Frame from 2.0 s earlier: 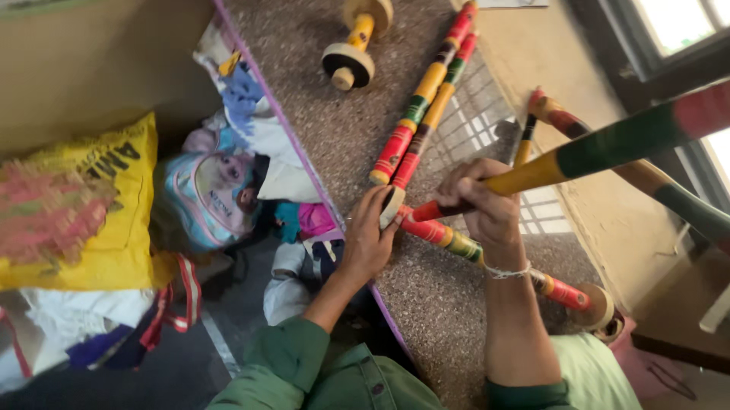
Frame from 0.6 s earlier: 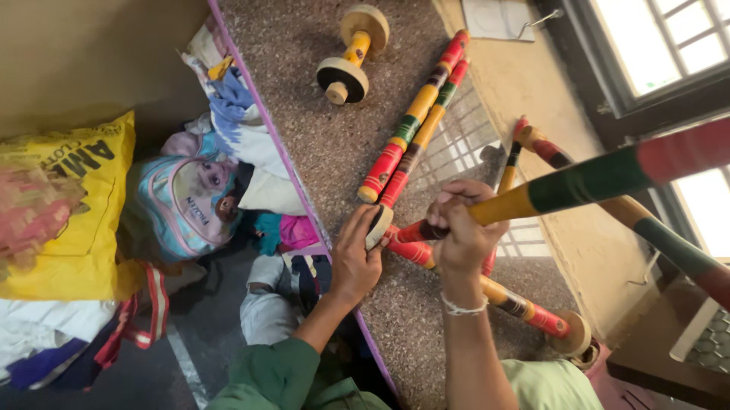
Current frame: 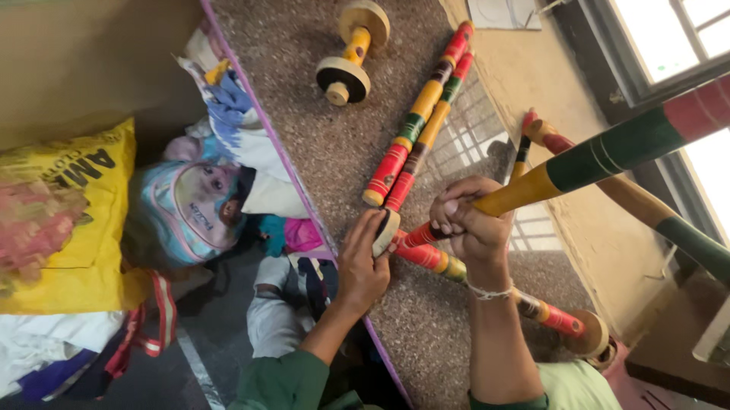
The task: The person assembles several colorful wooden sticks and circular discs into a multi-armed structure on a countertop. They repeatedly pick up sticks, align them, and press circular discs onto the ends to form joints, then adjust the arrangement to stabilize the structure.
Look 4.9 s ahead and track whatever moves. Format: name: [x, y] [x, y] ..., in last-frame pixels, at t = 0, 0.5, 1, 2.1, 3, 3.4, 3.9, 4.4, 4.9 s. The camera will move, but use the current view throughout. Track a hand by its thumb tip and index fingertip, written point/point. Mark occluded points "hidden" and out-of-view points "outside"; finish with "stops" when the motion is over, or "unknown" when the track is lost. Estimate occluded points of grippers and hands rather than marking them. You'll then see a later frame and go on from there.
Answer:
striped tapered wooden stick: [525, 189] [512, 184] [528, 183] [511, 184] [501, 186] [503, 184] [500, 184] [513, 191] [507, 194]
striped wooden axle frame with wheels: [485, 280] [488, 290] [486, 281] [491, 288] [500, 292] stops
right hand: [453, 208]/[451, 200] [445, 192]/[446, 183] [464, 199]/[460, 187] [446, 202]/[444, 191] [442, 205]/[439, 195] [448, 213]/[437, 202] [447, 199]/[443, 191] [456, 214]/[447, 201] [454, 204]/[453, 197]

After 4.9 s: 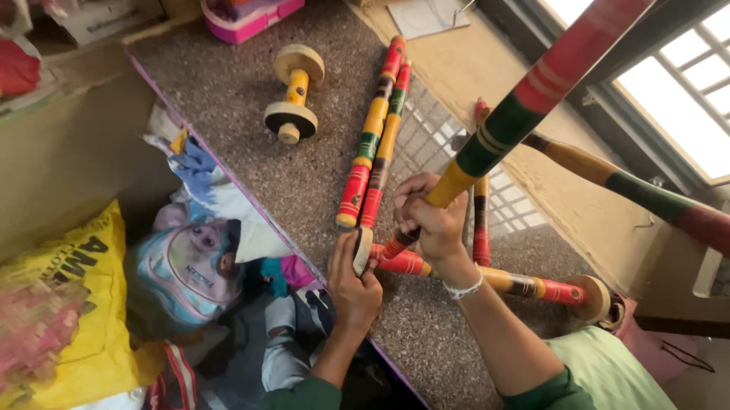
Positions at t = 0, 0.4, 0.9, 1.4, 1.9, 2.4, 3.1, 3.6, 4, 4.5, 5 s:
striped tapered wooden stick: [454, 182] [448, 190] [447, 195] [450, 194] [446, 196] [456, 193] [453, 207] [472, 186] [457, 194] [448, 187] [456, 173]
left hand: [368, 260]/[355, 232] [369, 259]/[354, 231] [374, 243]/[353, 228] [375, 242]/[355, 229] [376, 242]/[355, 227] [379, 258]/[360, 222] [371, 266]/[354, 230] [368, 265]/[355, 230] [365, 267]/[351, 233] [360, 267]/[351, 232] [358, 262]/[349, 226]
right hand: [409, 203]/[406, 196] [401, 216]/[396, 204] [400, 215]/[397, 206] [400, 213]/[399, 207] [394, 216]/[396, 206] [407, 221]/[404, 213] [406, 229]/[397, 215] [420, 220]/[414, 215] [408, 216]/[402, 206] [402, 229]/[390, 220] [405, 206]/[401, 200]

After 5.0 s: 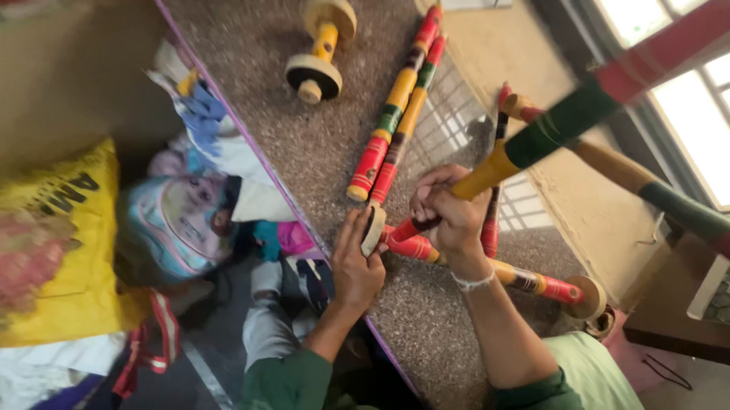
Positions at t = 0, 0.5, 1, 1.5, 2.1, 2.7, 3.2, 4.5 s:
striped tapered wooden stick: [493, 170] [474, 187] [445, 175] [415, 164] [447, 163] [471, 195] [488, 178] [510, 166]
striped wooden axle frame with wheels: [485, 269] [496, 283] [496, 283] [506, 285] [513, 288] [507, 283] [501, 266] [500, 275]
left hand: [371, 249]/[367, 211] [436, 268]/[436, 226] [450, 250]/[444, 228] [420, 248]/[410, 244] [437, 247]/[425, 241] [442, 245]/[432, 224] [388, 217]/[394, 202] [387, 221]/[390, 206]
right hand: [433, 198]/[430, 191] [436, 222]/[434, 197] [453, 290]/[457, 283] [446, 267]/[437, 261] [450, 268]/[446, 260] [451, 266]/[445, 260] [456, 230]/[466, 186] [450, 206]/[442, 198]

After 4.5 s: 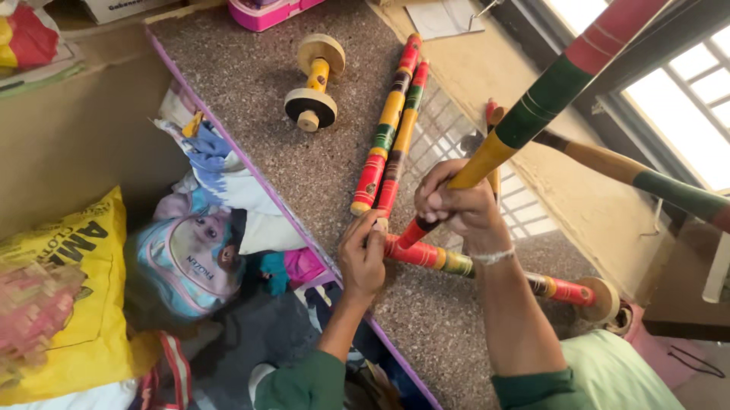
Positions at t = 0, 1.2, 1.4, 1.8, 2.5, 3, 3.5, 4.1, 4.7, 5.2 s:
striped tapered wooden stick: [488, 157] [489, 169] [493, 160] [508, 151] [485, 164] [516, 160] [499, 163] [492, 165] [477, 165] [464, 181]
striped wooden axle frame with wheels: [493, 271] [485, 281] [489, 279] [484, 265] [491, 287] [495, 289] [488, 284] [496, 286] [496, 296] [495, 299]
left hand: [378, 224]/[380, 211] [378, 232]/[377, 219] [377, 228]/[378, 215] [380, 217]/[378, 203] [369, 236]/[374, 217] [379, 238]/[383, 225] [376, 239]/[379, 225] [375, 240]/[378, 226] [372, 239]/[375, 225] [378, 248]/[375, 232]
right hand: [436, 199]/[429, 193] [440, 212]/[426, 193] [445, 188]/[437, 183] [456, 167]/[447, 173] [432, 181]/[429, 178] [453, 195]/[444, 190] [444, 180]/[442, 176] [429, 199]/[426, 194] [432, 189]/[425, 180] [476, 218]/[488, 176]

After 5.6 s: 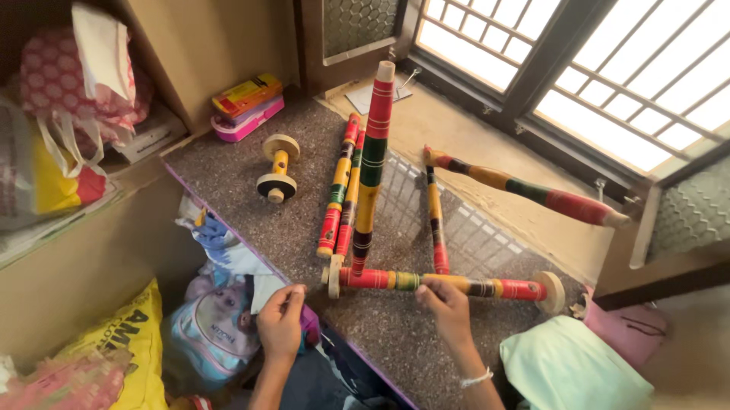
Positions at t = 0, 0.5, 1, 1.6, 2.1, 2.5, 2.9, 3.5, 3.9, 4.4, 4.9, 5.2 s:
striped tapered wooden stick: [367, 202] [377, 196] [379, 183] [381, 192] [382, 195] [380, 200] [380, 202] [368, 200] [332, 140] stops
striped wooden rod with holes: [340, 179] [340, 179] [340, 179] [340, 179] [340, 179] [340, 179] [340, 179] [340, 179] [340, 179] [335, 176] [344, 164] [347, 150]
striped wooden axle frame with wheels: [443, 284] [443, 284] [441, 281] [441, 280] [445, 283] [447, 282] [444, 285] [440, 284] [428, 283] [417, 274] [408, 269] [406, 261]
left hand: [301, 289]/[302, 285] [390, 195]/[368, 148] [425, 143]/[412, 142] [421, 153]/[413, 152] [428, 157]/[418, 150] [425, 159]/[414, 145] [415, 184]/[412, 144] [386, 206]/[373, 161] [291, 231]/[290, 226] [352, 220]/[329, 179] [349, 186]/[346, 159] [363, 189]/[344, 165]
right hand: [423, 287]/[421, 281] [410, 290]/[410, 292] [366, 286]/[369, 269] [365, 290]/[370, 279] [369, 291]/[373, 277] [364, 290]/[371, 271] [368, 293]/[370, 274] [361, 292]/[363, 270] [340, 286]/[352, 265] [326, 276]/[339, 250] [325, 260]/[331, 238] [324, 245]/[331, 223]

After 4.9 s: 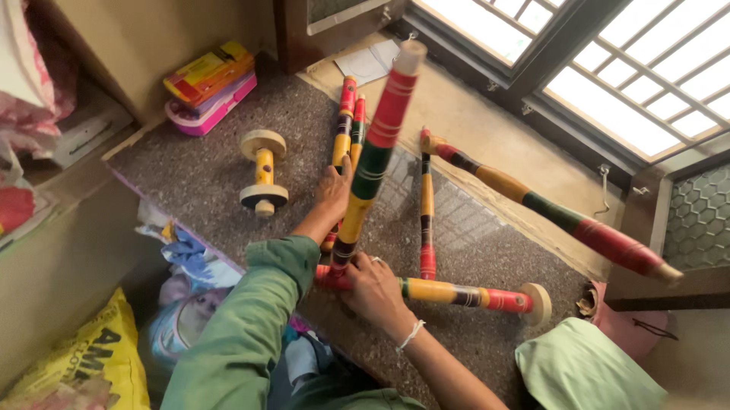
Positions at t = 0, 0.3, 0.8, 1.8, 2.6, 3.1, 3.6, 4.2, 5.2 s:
striped tapered wooden stick: [356, 153] [356, 153] [356, 153] [356, 159] [482, 185] [552, 294] [723, 372] outside [633, 279]
striped wooden rod with holes: [340, 157] [345, 144] [347, 181] [354, 149] stops
striped wooden axle frame with wheels: [428, 290] [424, 280] [413, 277] [407, 266] [407, 266] [407, 266] [407, 266] [407, 266] [398, 263]
left hand: [348, 185]/[343, 154] [367, 192]/[342, 163] [347, 181]/[348, 177] [310, 302]/[313, 294] [402, 251]/[396, 221] [479, 276]/[481, 243] [519, 357]/[530, 316] [494, 315]/[490, 296] [458, 297]/[468, 280]
right hand: [338, 293]/[342, 268] [334, 274]/[341, 249] [328, 263]/[338, 231] [350, 189]/[359, 204] [437, 261]/[432, 247] [433, 325]/[425, 296] [486, 394]/[485, 353] [631, 303]/[631, 295] [552, 250]/[557, 254]

